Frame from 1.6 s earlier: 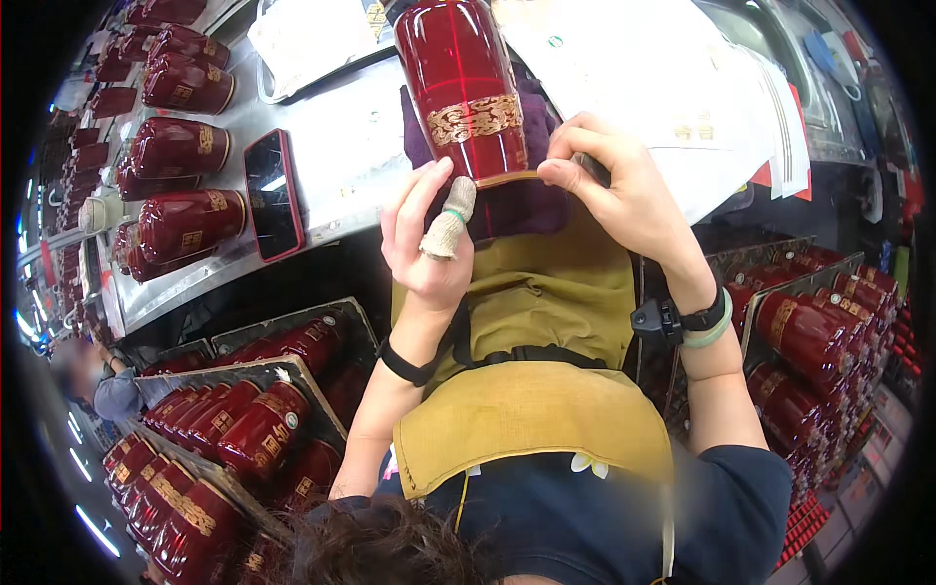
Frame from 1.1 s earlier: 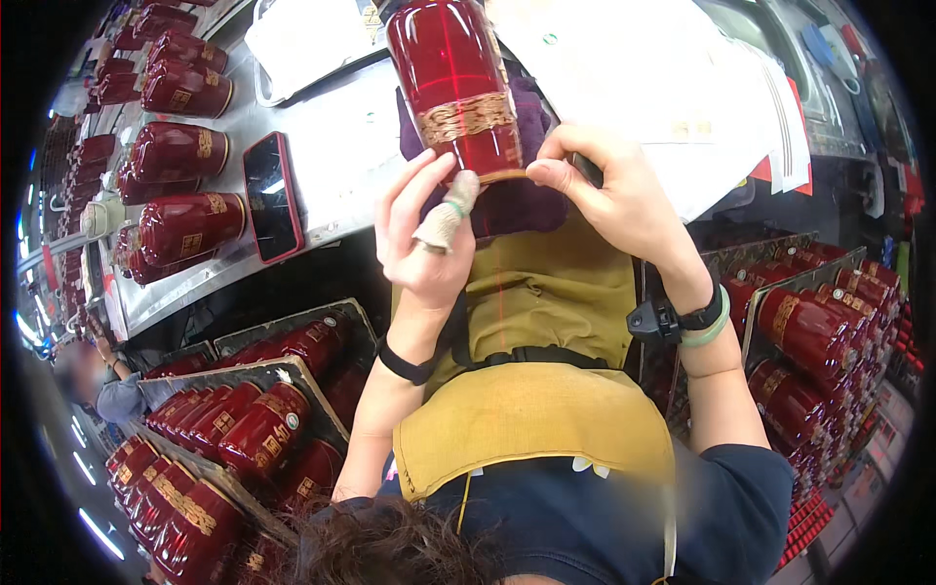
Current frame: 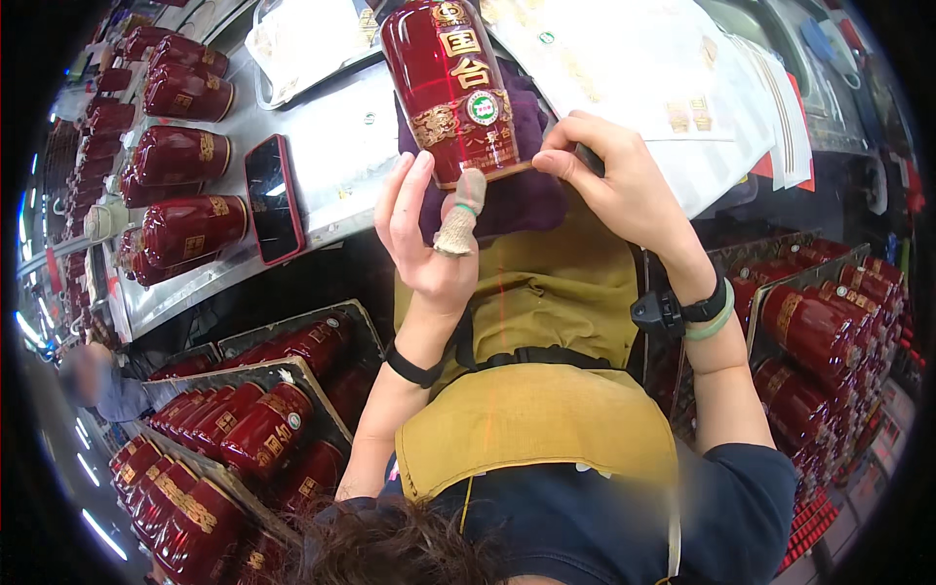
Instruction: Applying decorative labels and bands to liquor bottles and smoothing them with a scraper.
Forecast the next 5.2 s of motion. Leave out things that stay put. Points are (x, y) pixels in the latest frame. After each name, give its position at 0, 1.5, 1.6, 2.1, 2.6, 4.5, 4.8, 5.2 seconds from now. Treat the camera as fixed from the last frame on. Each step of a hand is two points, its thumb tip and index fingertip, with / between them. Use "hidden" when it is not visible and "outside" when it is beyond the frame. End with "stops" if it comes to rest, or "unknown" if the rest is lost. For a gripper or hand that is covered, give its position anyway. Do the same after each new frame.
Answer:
thin gold band: (507, 171) (499, 174) (501, 174) (501, 175) (494, 175) stops
dark green flat scraper: (589, 159) (594, 162) (596, 163) (608, 168) (584, 161) (575, 162) stops
left hand: (463, 185)/(452, 167) (451, 184)/(438, 166) (452, 188)/(440, 170) (448, 186)/(433, 164) (460, 181)/(442, 161) (444, 186)/(427, 160) (451, 184)/(441, 164) (455, 179)/(441, 160)
right hand: (541, 159)/(551, 158) (545, 159)/(557, 159) (542, 161)/(558, 160) (550, 165)/(567, 159) (533, 160)/(549, 157) (522, 165)/(539, 160) stops

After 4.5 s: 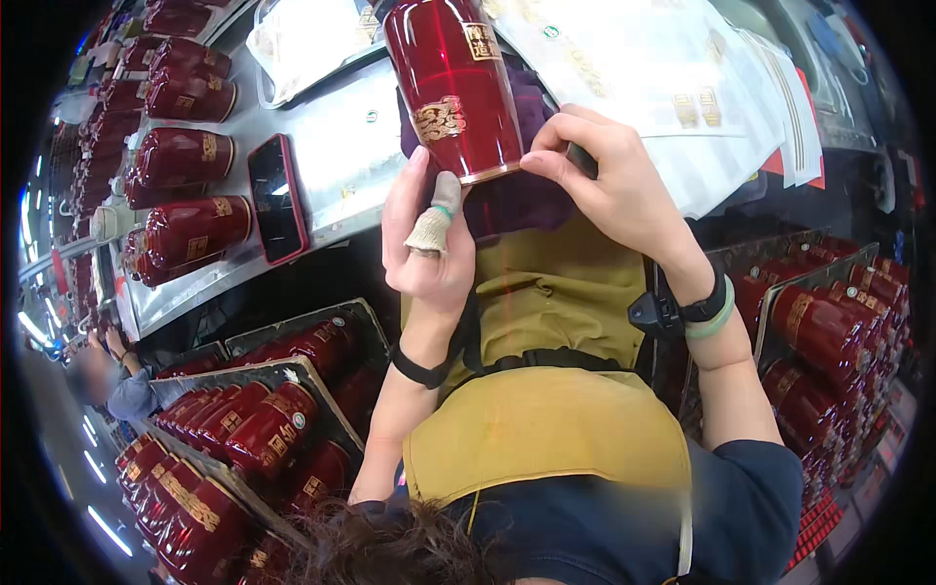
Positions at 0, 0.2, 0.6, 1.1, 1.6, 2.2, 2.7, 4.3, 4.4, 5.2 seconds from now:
dark green flat scraper: (581, 159) (580, 159) (577, 159) (571, 159) (565, 152) (565, 144) (561, 162) (534, 188) (538, 184) (543, 182)
left hand: (447, 184)/(429, 159) (454, 182)/(443, 162) (459, 177)/(443, 158) (477, 175)/(477, 160) (455, 181)/(440, 161) (454, 184)/(434, 163) (491, 191)/(500, 150) (462, 178)/(418, 131) (452, 177)/(406, 135) (457, 182)/(405, 122)
right hand: (526, 163)/(544, 157) (528, 162)/(545, 158) (525, 162)/(540, 156) (517, 163)/(538, 159) (509, 160)/(526, 159) (510, 145)/(520, 157) (570, 133)/(558, 119) (542, 148)/(543, 138) (546, 145)/(547, 136) (543, 153)/(546, 144)

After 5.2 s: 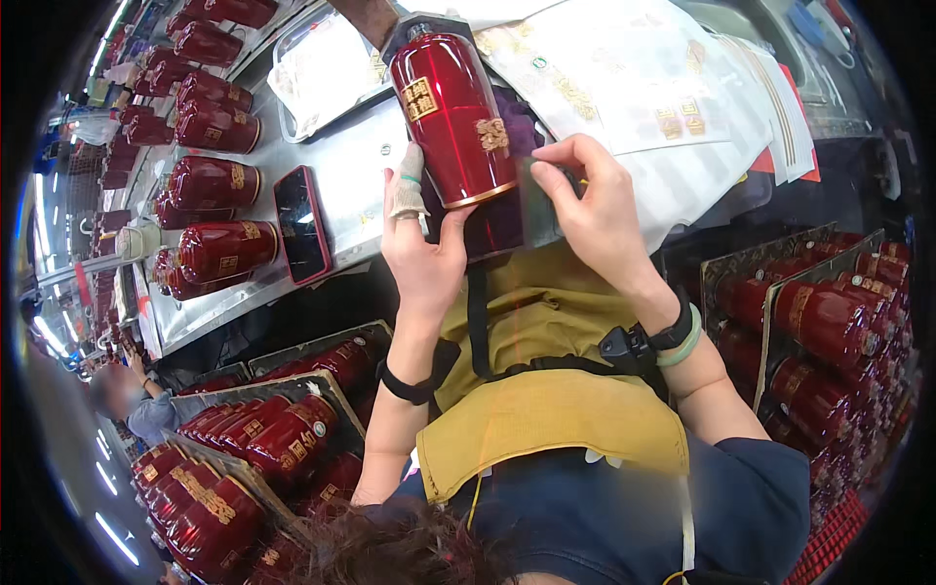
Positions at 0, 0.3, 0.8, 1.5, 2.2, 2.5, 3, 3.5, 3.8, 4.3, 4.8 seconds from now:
red liquor bottle with gold decals: (452, 117) (456, 116) (479, 116) (123, 176) (101, 77) outside outside outside outside hidden hidden
red liquor bottle with gold decals: (216, 91) (216, 91) (216, 91) (216, 91) (216, 91) (231, 95) (197, 46) (319, 98) (475, 142) (458, 126) (456, 133)
dark green flat scraper: (540, 199) (534, 214) (563, 193) (569, 179) (564, 159) (586, 141) (571, 142) hidden hidden hidden hidden
left hand: (465, 204)/(415, 152) (462, 204)/(421, 142) (472, 71)/(464, 86) (247, 105)/(189, 124) (204, 37)/(162, 64) (229, 66)/(204, 85) (203, 38)/(169, 34) (225, 73)/(243, 57) (418, 56)/(448, 79) (417, 55)/(427, 70) (513, 231)/(405, 135)
right hand: (538, 173)/(541, 165) (528, 181)/(534, 174) (567, 160)/(572, 154) (578, 147)/(581, 143) (571, 129)/(572, 124) (595, 118)/(590, 107) (585, 114)/(573, 111) (486, 206)/(487, 104) (501, 233)/(497, 116) (521, 201)/(511, 95) (691, 51)/(698, 37)

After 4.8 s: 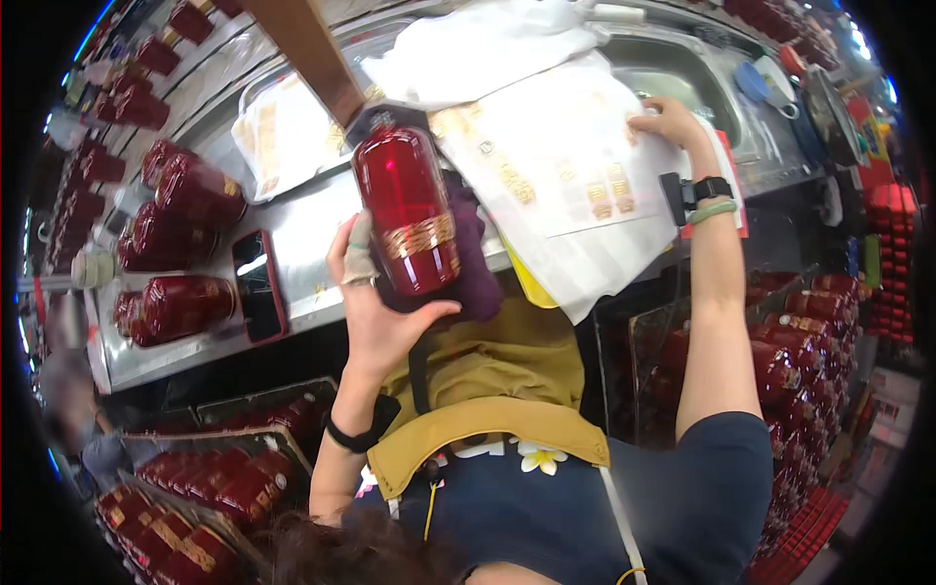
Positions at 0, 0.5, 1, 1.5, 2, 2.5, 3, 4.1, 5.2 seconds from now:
left hand: (455, 306)/(362, 217) (437, 272)/(371, 212) (427, 275)/(369, 216) (428, 280)/(362, 221) (432, 271)/(375, 215) (426, 279)/(383, 229) (417, 278)/(376, 229) (419, 279)/(377, 231) (410, 282)/(407, 274)
right hand: (631, 123)/(640, 107) (635, 95)/(643, 92) (691, 129)/(710, 126) (711, 99)/(713, 106) (542, 220)/(548, 216) (457, 279)/(467, 276) (456, 272)/(471, 272) (455, 272)/(469, 272) (471, 271)/(482, 269)

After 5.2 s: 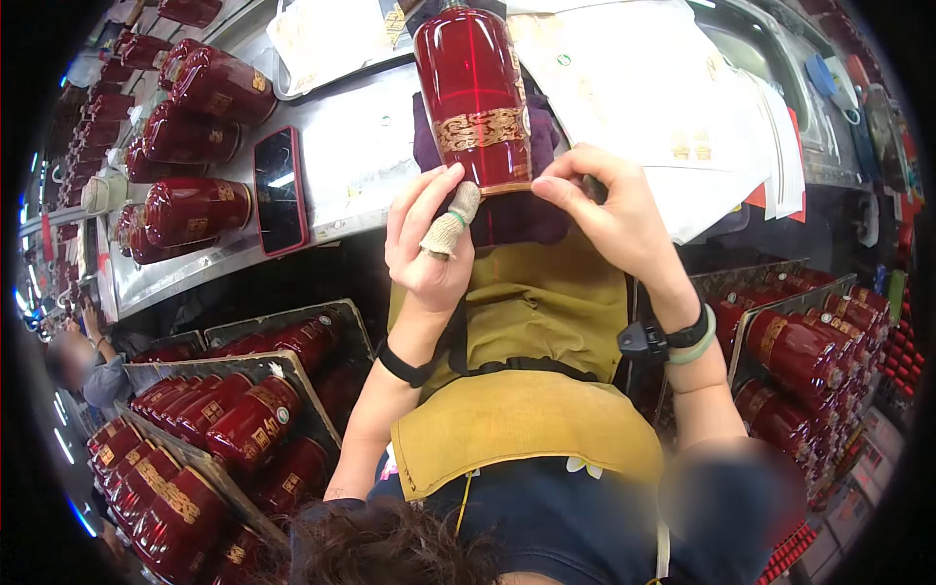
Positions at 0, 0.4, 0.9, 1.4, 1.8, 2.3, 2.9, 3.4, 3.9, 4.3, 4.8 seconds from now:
left hand: (461, 192)/(461, 180) (461, 190)/(466, 179) (492, 203)/(444, 158) (475, 185)/(427, 125) (472, 184)/(429, 129) (475, 182)/(429, 126) (480, 202)/(454, 171) (462, 194)/(458, 176) (470, 192)/(452, 167) (465, 192)/(456, 172) (463, 192)/(456, 171)

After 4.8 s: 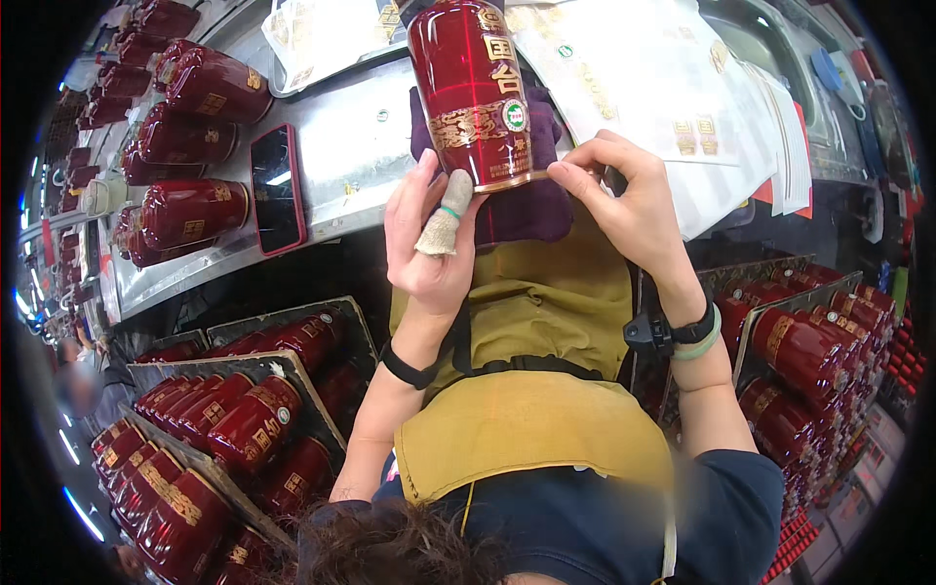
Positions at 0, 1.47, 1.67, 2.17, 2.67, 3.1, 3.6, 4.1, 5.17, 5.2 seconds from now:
right hand: (556, 172)/(567, 171) (573, 178)/(585, 177) (571, 177)/(584, 176) (568, 174)/(580, 173) stops

